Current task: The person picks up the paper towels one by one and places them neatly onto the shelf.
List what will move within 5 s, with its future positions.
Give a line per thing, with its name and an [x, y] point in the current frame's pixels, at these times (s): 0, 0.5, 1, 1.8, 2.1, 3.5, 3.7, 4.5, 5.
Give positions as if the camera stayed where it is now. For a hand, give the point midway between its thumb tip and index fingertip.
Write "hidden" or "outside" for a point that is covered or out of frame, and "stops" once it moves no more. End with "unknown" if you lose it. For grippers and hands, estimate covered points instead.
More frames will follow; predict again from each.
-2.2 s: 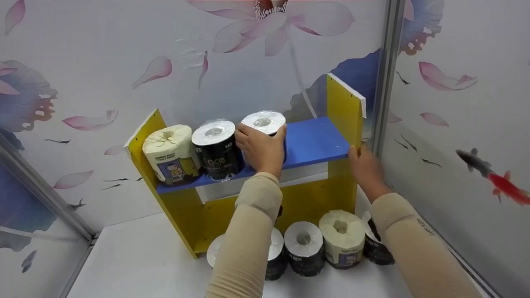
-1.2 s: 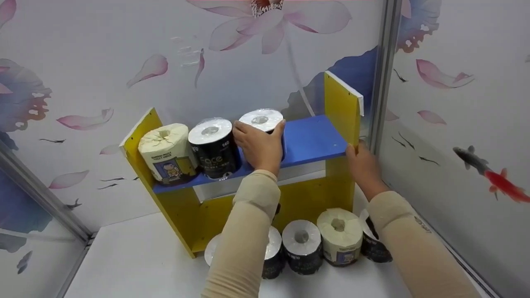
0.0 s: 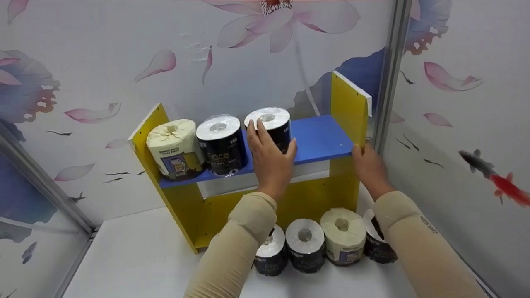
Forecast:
left hand: [281, 130] [278, 148] [264, 167] [238, 186] [232, 192] [216, 209] [209, 209] [176, 208] [166, 200]
right hand: [360, 150] [360, 151] [360, 151] [359, 147] [363, 144] [337, 193] [331, 198] [308, 215] [296, 222]

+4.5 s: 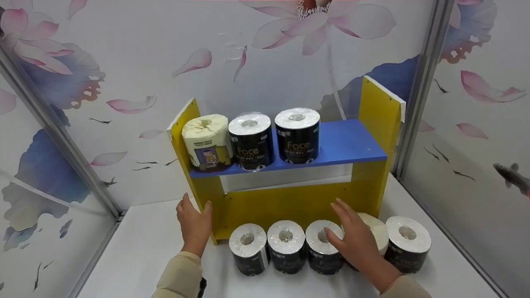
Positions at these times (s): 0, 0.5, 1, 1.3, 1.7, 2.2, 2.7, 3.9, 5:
left hand: [203, 198] [194, 190] [189, 178] [187, 174] [188, 173] [189, 170] [193, 168] stops
right hand: [331, 216] [318, 222] [307, 226] [298, 230] [289, 233] [276, 239] [268, 236] [253, 239] [247, 244]

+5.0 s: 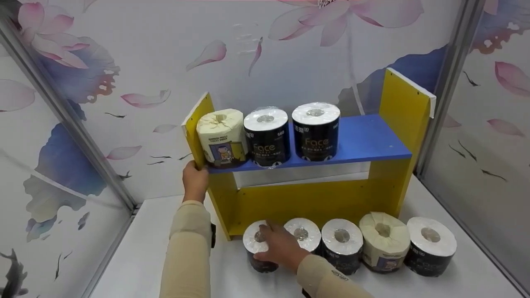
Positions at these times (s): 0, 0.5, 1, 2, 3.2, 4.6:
black-wrapped paper roll with white stripe: [260, 247] [260, 247] [260, 247] [258, 249] [244, 245] [263, 227]
right hand: [261, 241] [261, 242] [258, 242] [257, 243] [244, 239] [265, 220]

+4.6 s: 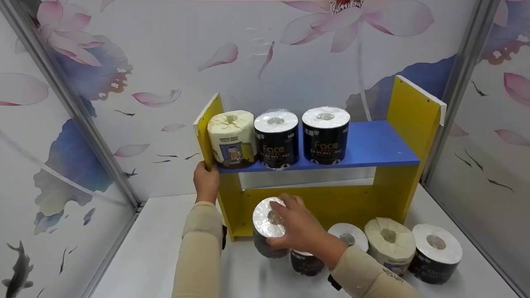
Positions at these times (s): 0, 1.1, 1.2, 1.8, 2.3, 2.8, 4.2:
black-wrapped paper roll with white stripe: [272, 228] [305, 217] [309, 216] [336, 203] [354, 190] [371, 176] [381, 142]
right hand: [272, 222] [310, 212] [314, 210] [339, 199] [360, 187] [376, 173] [381, 135]

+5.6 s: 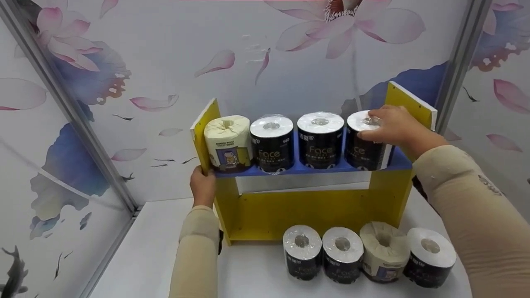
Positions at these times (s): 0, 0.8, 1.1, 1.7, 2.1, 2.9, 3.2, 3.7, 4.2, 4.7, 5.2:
right hand: [365, 126] [365, 124] [367, 125] [366, 125] [365, 125] [366, 125] [368, 126] [366, 126] [369, 125] [371, 120] [378, 118]

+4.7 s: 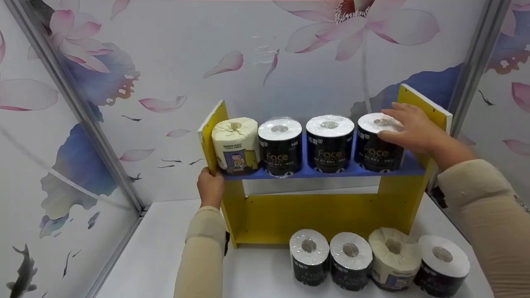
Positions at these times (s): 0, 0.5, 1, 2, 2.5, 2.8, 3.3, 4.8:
right hand: [382, 124] [390, 122] [388, 137] [383, 179] [374, 198] [368, 204] [360, 218] [324, 247]

